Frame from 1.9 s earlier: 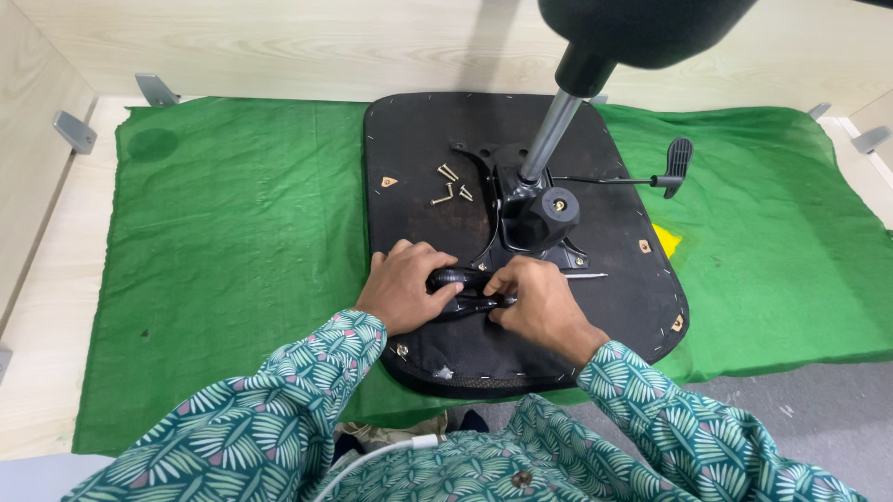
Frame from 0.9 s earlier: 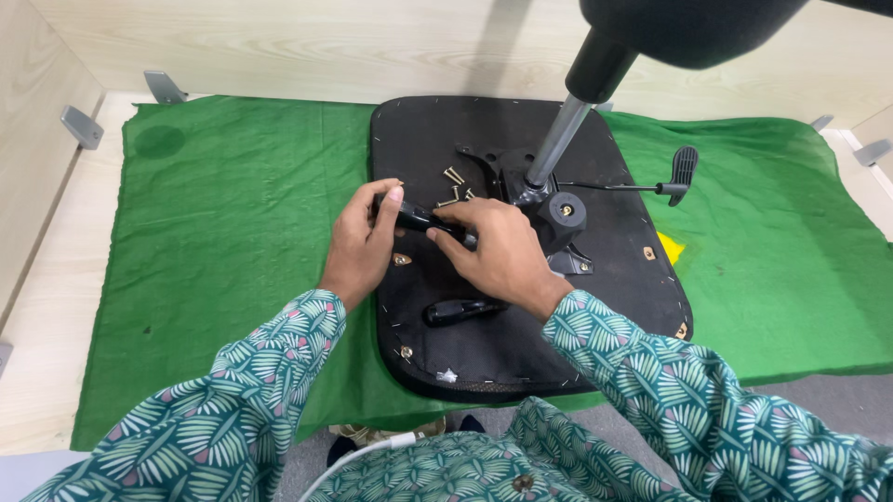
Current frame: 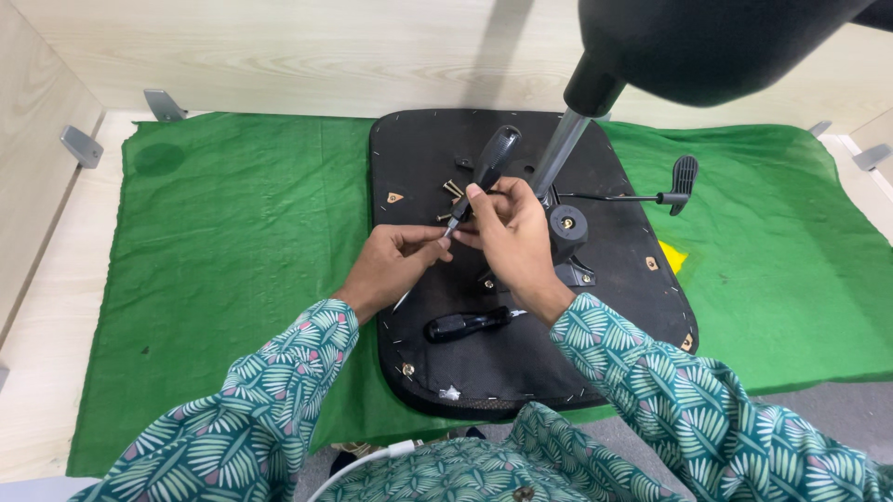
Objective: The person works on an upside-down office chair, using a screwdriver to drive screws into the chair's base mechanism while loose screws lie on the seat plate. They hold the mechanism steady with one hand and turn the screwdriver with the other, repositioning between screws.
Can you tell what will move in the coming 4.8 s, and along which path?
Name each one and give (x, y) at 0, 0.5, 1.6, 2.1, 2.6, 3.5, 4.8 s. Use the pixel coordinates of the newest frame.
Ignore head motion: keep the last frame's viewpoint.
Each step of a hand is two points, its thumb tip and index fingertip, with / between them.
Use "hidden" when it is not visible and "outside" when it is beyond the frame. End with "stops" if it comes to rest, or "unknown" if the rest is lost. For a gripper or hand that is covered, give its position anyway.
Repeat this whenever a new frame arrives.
long black-handled screwdriver: (469, 199) (475, 168) (435, 176) (430, 179) (399, 192) (408, 171) (424, 171)
left hand: (445, 245)/(453, 237) (383, 257)/(400, 234) (406, 277)/(401, 272) stops
right hand: (473, 189)/(479, 189) (477, 166)/(493, 158) (411, 191)/(426, 188) (399, 190)/(417, 180) (380, 217)/(402, 208) (390, 193)/(395, 173) (389, 197)/(434, 191)

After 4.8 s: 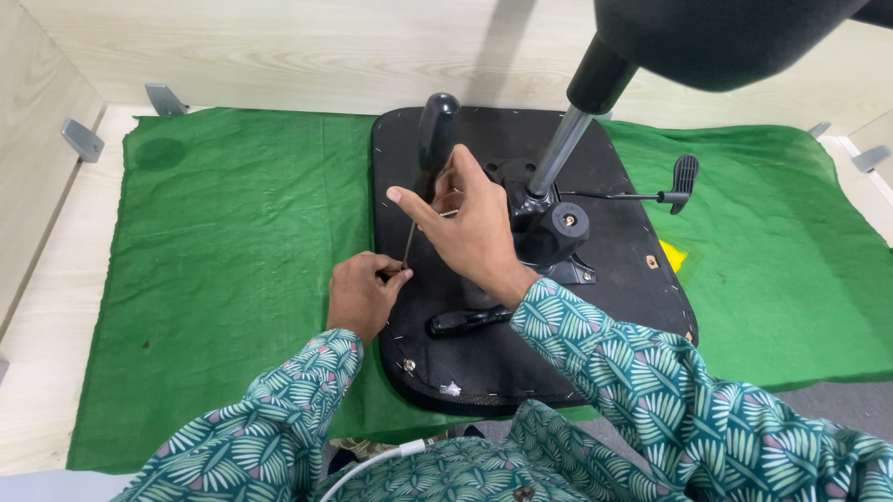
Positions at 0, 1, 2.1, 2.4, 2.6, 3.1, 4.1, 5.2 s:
long black-handled screwdriver: (428, 167) (400, 246) (404, 248) (406, 247) (406, 246) (404, 247) (413, 158) (436, 167)
right hand: (393, 193)/(439, 188) (403, 264)/(413, 260) (410, 268)/(410, 263) (413, 266)/(409, 261) (412, 264)/(408, 259) (406, 260)/(406, 258) (403, 177)/(400, 176) (409, 177)/(422, 170)

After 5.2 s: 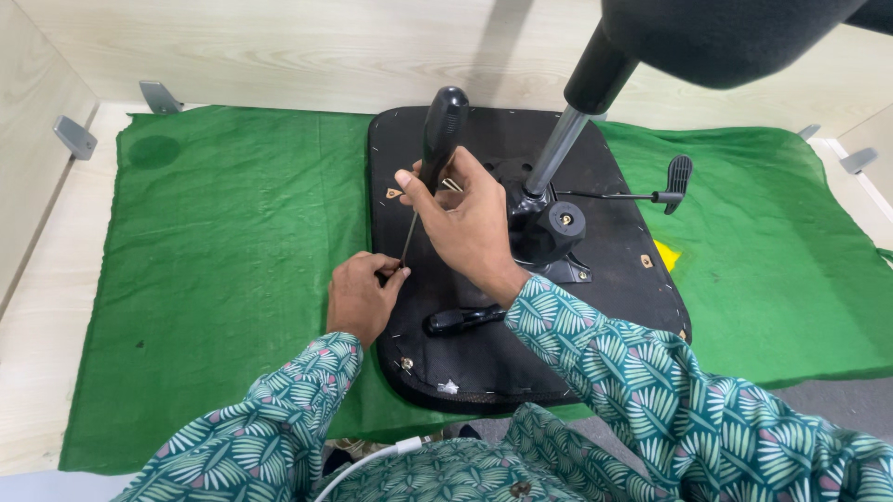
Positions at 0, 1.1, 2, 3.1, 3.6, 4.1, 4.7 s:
long black-handled screwdriver: (431, 167) (399, 170) (419, 184) (403, 244) (413, 136) (409, 173) (412, 181)
right hand: (404, 177)/(417, 171) (382, 197)/(404, 183) (393, 192)/(413, 207) (404, 267)/(416, 267) (391, 139)/(402, 148) (387, 185)/(396, 171) (399, 210)/(393, 174)

